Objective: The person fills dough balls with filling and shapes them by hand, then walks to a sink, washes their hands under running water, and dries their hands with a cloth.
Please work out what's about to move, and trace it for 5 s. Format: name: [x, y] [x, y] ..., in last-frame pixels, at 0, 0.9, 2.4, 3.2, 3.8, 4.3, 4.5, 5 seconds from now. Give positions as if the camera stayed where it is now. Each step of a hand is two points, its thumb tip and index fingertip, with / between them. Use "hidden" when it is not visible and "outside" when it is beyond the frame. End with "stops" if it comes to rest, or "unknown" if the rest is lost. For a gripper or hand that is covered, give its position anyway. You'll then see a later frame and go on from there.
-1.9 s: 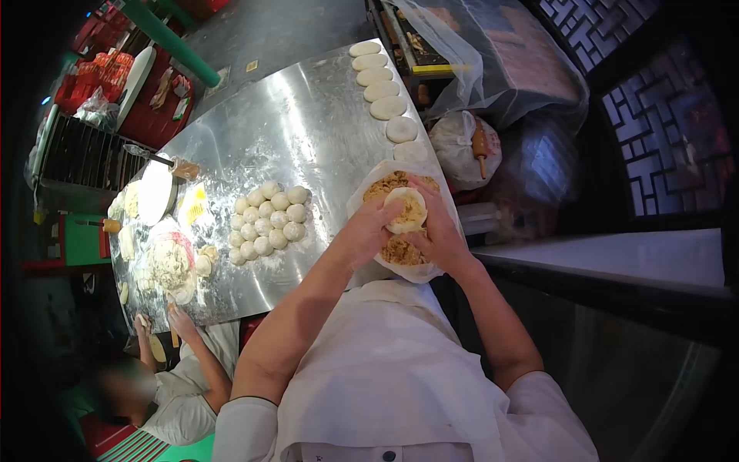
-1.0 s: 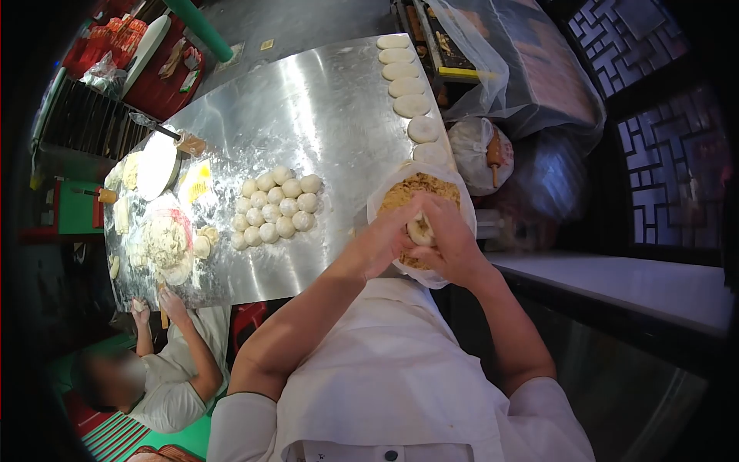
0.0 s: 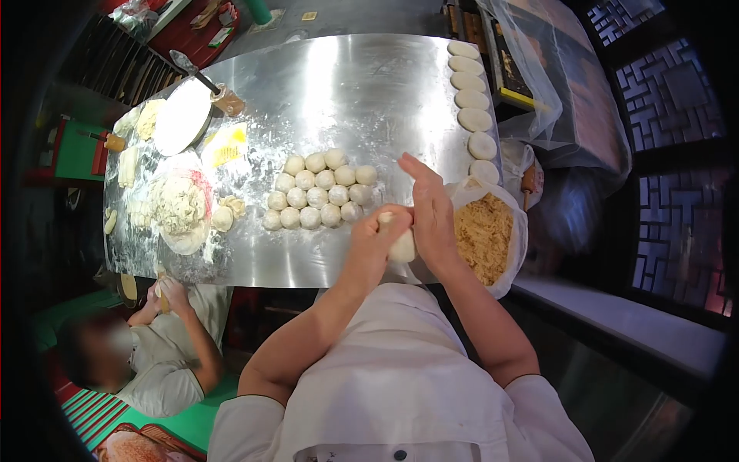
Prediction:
filled dough ball: [398, 239] [354, 158] stops
filled dough ball: [222, 217] [220, 214] [484, 219] [476, 226] [486, 232] [514, 242] [517, 247] [500, 251]
left hand: [395, 210]/[413, 211] [219, 223]/[212, 208] [495, 232]/[490, 221] [476, 210]/[482, 207] [491, 219]/[496, 212] [510, 238]/[512, 232] [511, 250]/[515, 244] [492, 229]/[505, 241]
right hand: [416, 184]/[412, 158] [344, 161]/[349, 140] [504, 246]/[512, 229] [482, 250]/[487, 247] [505, 248]/[516, 229] [521, 244]/[529, 225] [519, 255]/[524, 224] [502, 251]/[513, 236]

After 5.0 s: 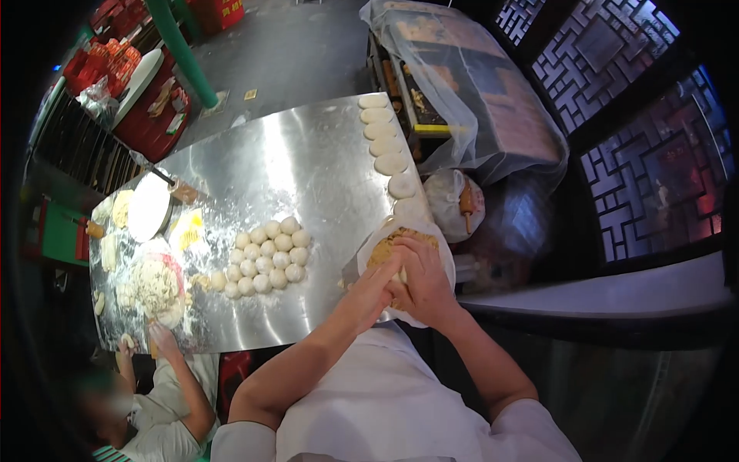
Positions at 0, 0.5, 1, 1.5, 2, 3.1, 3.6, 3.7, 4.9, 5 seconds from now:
filled dough ball: [400, 273] [378, 268] [289, 291] [314, 218] [305, 222] stops
filled dough ball: [217, 280] [217, 280] [217, 280] [217, 280] [216, 285] [395, 268] [399, 259] [397, 261] [417, 278] [421, 277]
left hand: [385, 256]/[406, 263] [337, 254]/[366, 285] [269, 260]/[299, 259] [217, 299]/[229, 297] [219, 295]/[213, 276] [404, 266]/[402, 262] [408, 259]/[406, 246] [404, 260]/[404, 247] [415, 271]/[421, 268] [420, 270]/[427, 264]
right hand: [394, 272]/[399, 256] [361, 273]/[368, 262] [282, 286]/[275, 255] [304, 213]/[316, 208] [322, 265]/[327, 254] [419, 279]/[416, 262] [426, 270]/[430, 260] [426, 273]/[431, 260] [422, 274]/[421, 263] [423, 272]/[421, 262]

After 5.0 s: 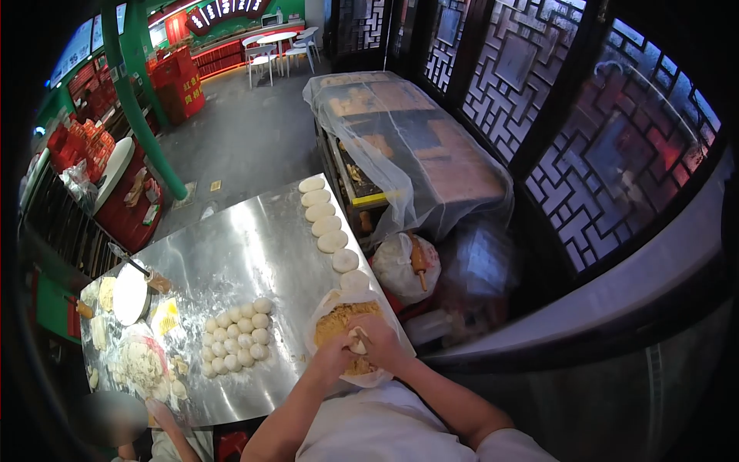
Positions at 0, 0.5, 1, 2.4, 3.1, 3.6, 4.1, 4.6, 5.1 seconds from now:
filled dough ball: [358, 341] [352, 337] [325, 352] [214, 312] stops
filled dough ball: [178, 389] [178, 389] [178, 389] [178, 389] [190, 378] [319, 341] [342, 335] [345, 337] [343, 341]
left hand: [354, 334]/[362, 329] [340, 325]/[365, 333] [294, 333]/[321, 314] [171, 402]/[171, 400] [185, 373]/[190, 368] [320, 337]/[325, 332] [346, 334]/[348, 324] [342, 331]/[349, 318] [337, 333]/[350, 327]
right hand: [357, 336]/[354, 327] [345, 337]/[352, 330] [321, 323]/[320, 302] [211, 317]/[211, 306] [362, 333]/[366, 309] [357, 332]/[352, 322] [363, 340]/[361, 330] [352, 333]/[354, 329] [336, 355]/[335, 323]

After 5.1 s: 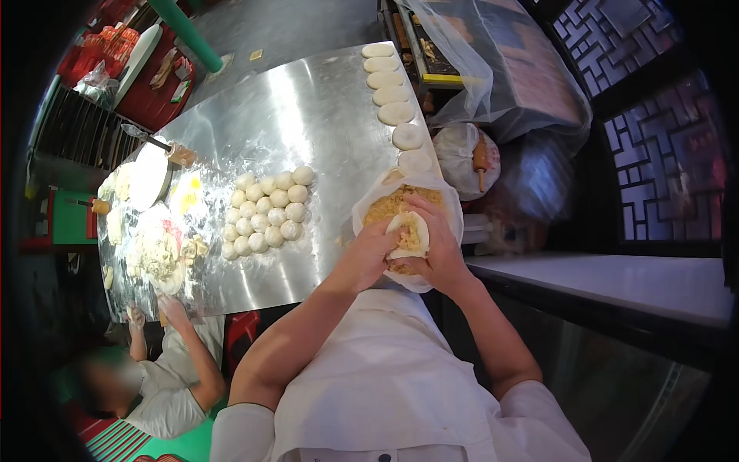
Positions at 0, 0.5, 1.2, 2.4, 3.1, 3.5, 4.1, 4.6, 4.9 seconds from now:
filled dough ball: [408, 236] [398, 233] [391, 226] [255, 157] [262, 173] stops
filled dough ball: hidden hidden hidden [171, 248] [181, 248] [214, 242] [378, 222] [404, 226] [394, 231]
left hand: [405, 225]/[418, 219] [399, 235]/[408, 224] [372, 213]/[409, 239] [204, 268]/[216, 263] [185, 257]/[179, 256] [203, 239]/[208, 232] [385, 222]/[386, 212] [413, 226]/[410, 215] [399, 229]/[400, 215]
right hand: [397, 253]/[406, 212] [399, 242]/[392, 215] [382, 226]/[392, 218] [245, 158]/[252, 150] [352, 211]/[358, 198] [385, 227]/[384, 213] [411, 237]/[416, 218] [422, 238]/[426, 223] [425, 242]/[426, 234]

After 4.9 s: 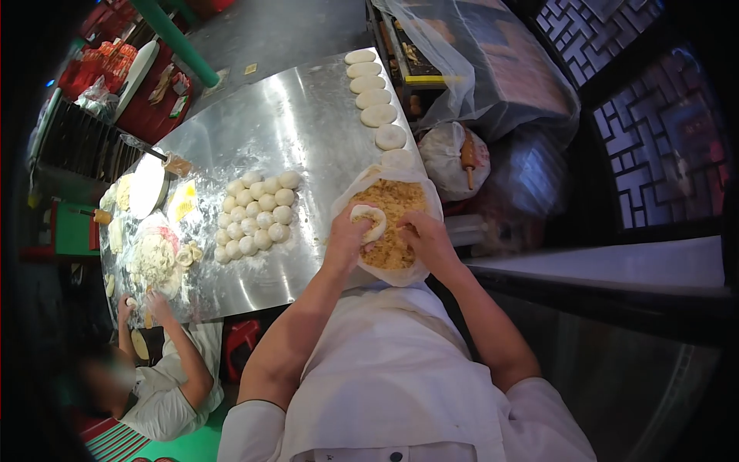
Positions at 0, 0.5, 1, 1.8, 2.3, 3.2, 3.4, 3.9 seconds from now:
filled dough ball: [368, 223] [373, 225] [391, 222] [395, 236] [359, 225] [263, 160] [262, 172] [265, 172]
left hand: [375, 222]/[377, 209] [383, 224]/[381, 206] [388, 222]/[394, 210] [387, 214]/[412, 221] [305, 199]/[335, 204] [197, 266]/[207, 263] [178, 261]/[178, 255] [178, 266]/[173, 261]
right hand: [403, 235]/[404, 226] [409, 223]/[409, 217] [383, 239]/[389, 198] [390, 236]/[391, 216] [350, 237]/[353, 222] [253, 160]/[263, 151] [252, 177]/[261, 165] [346, 200]/[347, 189]

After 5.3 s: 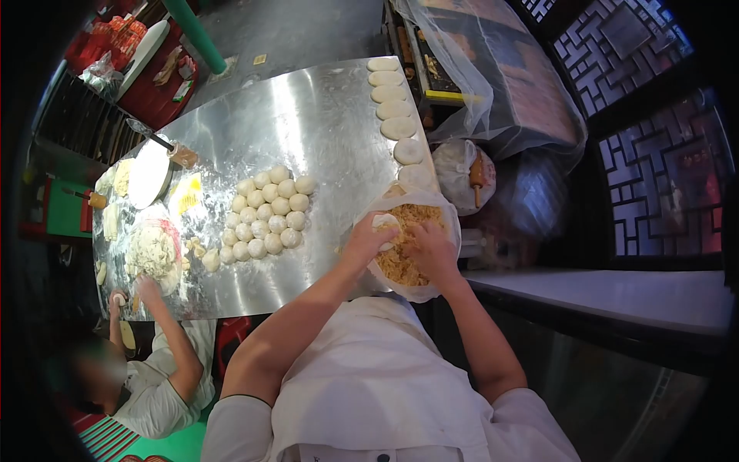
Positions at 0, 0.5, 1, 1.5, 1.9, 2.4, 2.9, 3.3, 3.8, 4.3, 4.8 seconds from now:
filled dough ball: [386, 229] [394, 239] [393, 242] [390, 243] [327, 245] [266, 239] [233, 246] [237, 265] [238, 254] [293, 157] [260, 167]
left hand: [396, 229]/[392, 217] [396, 227]/[404, 223] [387, 230]/[401, 223] [391, 244]/[403, 233] [324, 220]/[350, 225] [251, 230]/[288, 253] [237, 226]/[257, 225] [244, 229]/[270, 243] [228, 240]/[246, 237] [210, 259]/[204, 243] [203, 263]/[197, 252]
right hand: [407, 250]/[412, 233] [407, 238]/[410, 229] [399, 257]/[408, 220] [392, 234]/[387, 218] [326, 246]/[323, 225] [265, 236]/[277, 227] [225, 200]/[229, 188] [246, 247]/[249, 243] [253, 254]/[247, 240] [296, 157]/[304, 149] [299, 204]/[298, 192]

